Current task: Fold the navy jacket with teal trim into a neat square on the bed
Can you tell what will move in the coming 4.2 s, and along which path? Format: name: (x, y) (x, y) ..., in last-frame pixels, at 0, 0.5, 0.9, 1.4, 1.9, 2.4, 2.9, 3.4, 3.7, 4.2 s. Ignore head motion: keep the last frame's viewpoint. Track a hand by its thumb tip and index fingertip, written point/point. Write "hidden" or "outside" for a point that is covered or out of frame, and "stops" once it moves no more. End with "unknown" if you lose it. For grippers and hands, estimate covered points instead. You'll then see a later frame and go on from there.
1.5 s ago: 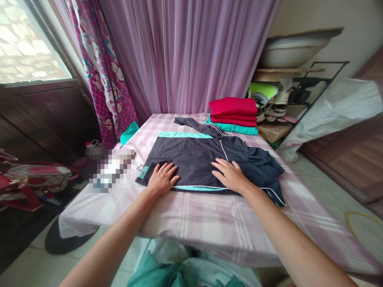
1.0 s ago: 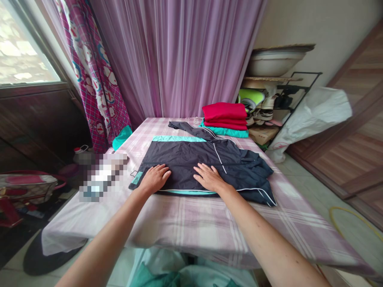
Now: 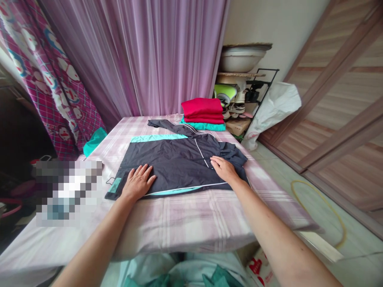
left hand: (154, 176)/(153, 167) (150, 175)/(150, 177) (147, 175)/(146, 177) (148, 176)/(147, 179) (151, 177)/(151, 173) (161, 164)/(162, 164) (165, 150)/(164, 146) (169, 145)/(167, 142) (157, 143)/(152, 140) (158, 153)/(156, 148)
right hand: (213, 161)/(209, 159) (220, 167)/(216, 164) (221, 167)/(217, 164) (221, 167)/(218, 166) (181, 151)/(179, 153) (194, 144)/(190, 143) (203, 144)/(199, 142) stops

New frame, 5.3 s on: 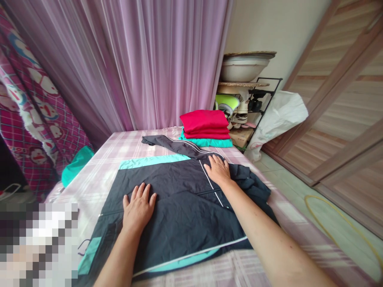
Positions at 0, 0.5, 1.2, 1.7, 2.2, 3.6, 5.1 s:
left hand: (153, 194)/(149, 185) (153, 194)/(150, 184) (154, 194)/(149, 184) (155, 195)/(151, 185) (155, 195)/(151, 185) (127, 163)/(126, 162) (171, 195)/(168, 183)
right hand: (206, 165)/(208, 158) (196, 165)/(198, 158) (202, 181)/(201, 175) (203, 185)/(201, 181) (204, 185)/(200, 181) (204, 186)/(201, 182) (201, 147)/(201, 145)

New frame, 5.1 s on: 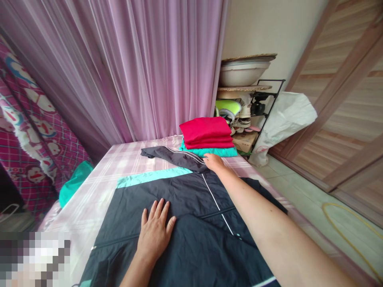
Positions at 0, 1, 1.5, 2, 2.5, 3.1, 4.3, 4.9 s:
left hand: (172, 217)/(168, 202) (174, 218)/(170, 202) (175, 217)/(171, 202) (157, 207)/(153, 196) (153, 210)/(151, 199) (116, 202)/(114, 205) (114, 197)/(112, 196) (140, 199)/(137, 190)
right hand: (203, 158)/(203, 156) (191, 164)/(190, 162) (201, 171)/(203, 164) (213, 178)/(215, 171) (202, 187)/(205, 178) (202, 187)/(205, 178) (199, 189)/(205, 181) (208, 187)/(213, 179)

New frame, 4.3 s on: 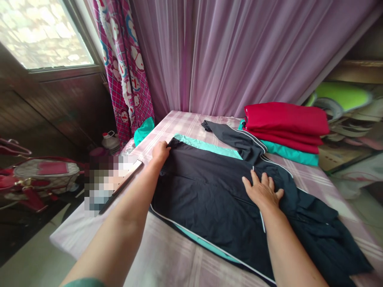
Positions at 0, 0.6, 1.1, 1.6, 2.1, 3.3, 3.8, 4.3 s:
navy jacket with teal trim: (220, 198) (221, 193) (221, 193) (221, 190) (221, 189) (225, 193) (222, 205) (226, 207)
left hand: (170, 148)/(168, 147) (188, 158)/(186, 151) (186, 158)/(185, 150) (186, 158)/(185, 150) (185, 157)/(184, 151) (184, 132)/(185, 133) (165, 167)/(168, 168) (232, 174)/(254, 172)
right hand: (246, 175)/(253, 171) (257, 178)/(264, 173) (268, 180)/(275, 174) (260, 142)/(258, 137) (256, 137)/(255, 141) (302, 172)/(285, 165) (289, 211)/(275, 203) (283, 228)/(258, 219)

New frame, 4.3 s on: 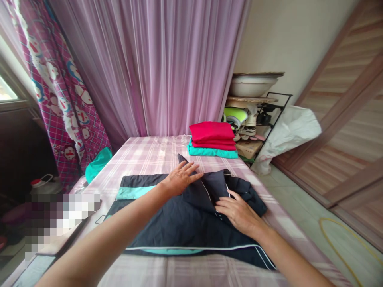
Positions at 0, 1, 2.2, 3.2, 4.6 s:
left hand: (187, 181)/(200, 175) (161, 219)/(166, 210) (147, 185)/(146, 181) (156, 187)/(155, 178) (150, 186)/(145, 178)
right hand: (226, 209)/(212, 211) (230, 192)/(220, 184) (221, 192)/(218, 191) (199, 183)/(200, 176) (218, 181)/(220, 175)

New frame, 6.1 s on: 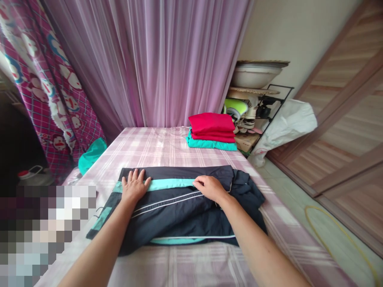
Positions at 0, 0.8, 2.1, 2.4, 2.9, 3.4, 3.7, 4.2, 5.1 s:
right hand: (197, 181)/(195, 185) (208, 194)/(201, 190) (218, 169)/(217, 168) (217, 170)/(217, 167) (216, 181)/(216, 175) (222, 194)/(218, 187) (223, 193)/(219, 189) (224, 194)/(220, 191) (223, 193)/(225, 197)

